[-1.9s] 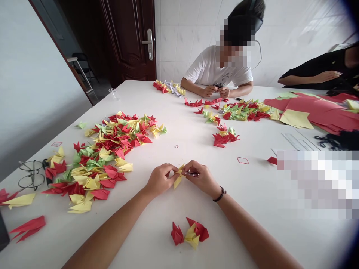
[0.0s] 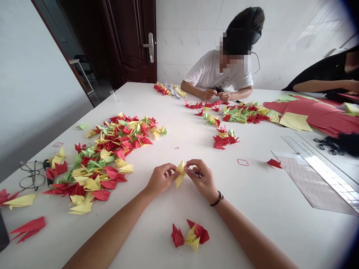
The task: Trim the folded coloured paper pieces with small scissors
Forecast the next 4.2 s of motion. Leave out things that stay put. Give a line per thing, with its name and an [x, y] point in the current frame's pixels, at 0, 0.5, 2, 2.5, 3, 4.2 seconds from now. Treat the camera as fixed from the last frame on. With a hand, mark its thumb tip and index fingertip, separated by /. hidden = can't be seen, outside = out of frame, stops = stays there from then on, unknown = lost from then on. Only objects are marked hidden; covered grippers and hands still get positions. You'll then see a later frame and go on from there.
small scissors: [196, 173] [193, 172] [223, 151] [225, 151] [213, 155] [218, 162]
yellow folded paper crane: [180, 174] [182, 172] [213, 149] [214, 148] stops
left hand: [181, 173]/[179, 173] [177, 170]/[178, 162] unknown
right hand: [186, 170]/[187, 166] [184, 170]/[184, 172] [214, 149]/[213, 154] [216, 150]/[225, 142] [204, 154]/[203, 153] [218, 153]/[214, 142]

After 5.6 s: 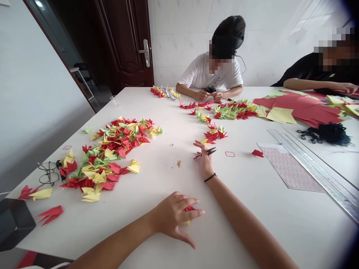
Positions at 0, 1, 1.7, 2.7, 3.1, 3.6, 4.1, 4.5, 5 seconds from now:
small scissors: [206, 153] [204, 152] hidden [182, 156] [182, 158] stops
red folded paper crane: [191, 209] [191, 190] [181, 169] [166, 155] stops
yellow folded paper crane: [187, 221] [186, 194] [180, 191] stops
left hand: [199, 249]/[202, 213] [196, 196]/[196, 187] [183, 172]/[182, 162] [168, 155]/[168, 151] [170, 156]/[169, 154] stops

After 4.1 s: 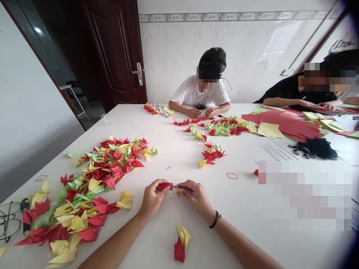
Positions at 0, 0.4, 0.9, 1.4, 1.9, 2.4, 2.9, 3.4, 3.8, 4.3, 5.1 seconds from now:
small scissors: [181, 188] [181, 187] [181, 188] [182, 188] [179, 190] [181, 192] [180, 194] [181, 194] [187, 183] [181, 203] [187, 196]
red folded paper crane: [165, 186] [166, 186] [165, 187] [165, 187] [164, 190] [164, 192] [164, 193] [163, 193] [162, 188] [168, 198] [170, 191]
left hand: [169, 186]/[169, 183] [169, 187]/[169, 183] [169, 187]/[169, 183] [170, 187]/[169, 183] [172, 191]/[168, 188] [173, 195]/[168, 183] [173, 197]/[169, 186] [173, 195]/[169, 186] [171, 190]/[165, 177] [173, 198]/[169, 176] [175, 194]/[173, 193]
right hand: [180, 188]/[176, 188] [180, 188]/[176, 188] [180, 188]/[176, 188] [181, 189]/[176, 189] [179, 192]/[175, 192] [178, 194]/[178, 196] [179, 195]/[178, 196] [179, 196]/[177, 196] [184, 186]/[184, 181] [171, 199]/[170, 199] [178, 192]/[176, 196]

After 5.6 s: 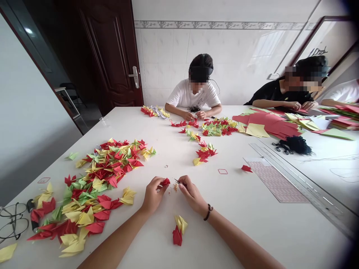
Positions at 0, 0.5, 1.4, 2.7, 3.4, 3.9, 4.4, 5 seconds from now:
small scissors: [179, 183] [178, 169] [180, 176] [183, 179] [183, 180] [183, 178] stops
red folded paper crane: [165, 182] [165, 169] [168, 174] [172, 176] [173, 179] stops
left hand: [167, 184]/[169, 183] [167, 168]/[168, 167] [166, 175]/[170, 168] [171, 179]/[173, 169] [171, 181]/[174, 168] [174, 177]/[176, 178] [171, 173]/[171, 174] [176, 178]/[174, 179]
right hand: [180, 184]/[179, 185] [178, 169]/[178, 172] [178, 175]/[177, 178] [174, 183]/[175, 176] [176, 180]/[173, 179] [175, 178]/[175, 180] [177, 175]/[176, 178] [176, 176]/[180, 181]

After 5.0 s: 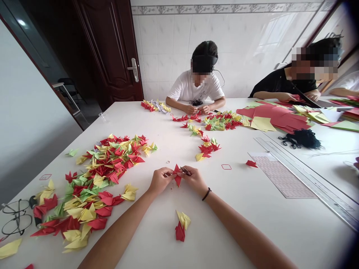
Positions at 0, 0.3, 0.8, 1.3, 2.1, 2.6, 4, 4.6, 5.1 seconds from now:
small scissors: [186, 172] [187, 170] [185, 168] [185, 172] [186, 172] [186, 172] [189, 170] [205, 159] [202, 161]
red folded paper crane: [177, 175] [177, 175] [174, 171] [175, 173] [175, 175] [175, 175] [183, 170] [198, 156] [196, 156]
red folded paper crane: [180, 232] [180, 232] [180, 232] [180, 232] [180, 232] [180, 232] [180, 232] [180, 232] [177, 222]
left hand: [178, 174]/[176, 175] [177, 174]/[176, 174] [174, 171]/[174, 171] [174, 172]/[174, 172] [175, 173]/[175, 172] [175, 173]/[174, 173] [178, 175]/[176, 165] [176, 178]/[177, 176] [191, 219]/[191, 210]
right hand: [178, 172]/[182, 176] [178, 171]/[183, 176] [180, 169]/[181, 168] [179, 174]/[183, 174] [180, 174]/[184, 174] [181, 174]/[184, 175] [184, 171]/[180, 161] [199, 158]/[208, 148] [196, 159]/[197, 158]

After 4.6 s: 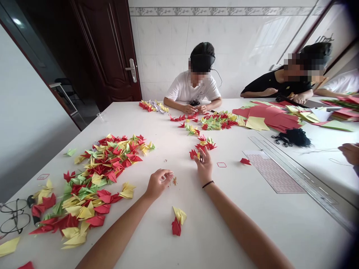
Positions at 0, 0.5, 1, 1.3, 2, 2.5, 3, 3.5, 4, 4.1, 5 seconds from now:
small scissors: [201, 157] [198, 159] [186, 160] [181, 164] [179, 170] [178, 172] [178, 172] [177, 172] [181, 167] [181, 169] [182, 175]
yellow folded paper crane: [179, 214] [181, 208] [173, 181] [166, 163] [166, 168] [165, 169] [165, 169] [165, 169] [163, 167] [165, 168] [172, 173]
red folded paper crane: [176, 227] [174, 217] [177, 204] stops
left hand: [172, 176]/[174, 174] [187, 214]/[187, 206] [173, 182]/[171, 182] [168, 162]/[164, 164] [168, 168]/[164, 160] [167, 168]/[165, 162] [167, 169]/[165, 162] [167, 168]/[164, 162] [167, 170]/[164, 162] [168, 173]/[166, 163] [171, 174]/[170, 174]
right hand: [195, 156]/[204, 147] [193, 157]/[193, 157] [185, 160]/[185, 159] [181, 166]/[183, 169] [177, 170]/[181, 174] [175, 172]/[179, 175] [175, 172]/[181, 175] [175, 172]/[181, 175] [178, 168]/[181, 170] [177, 170]/[180, 170] [174, 173]/[175, 175]

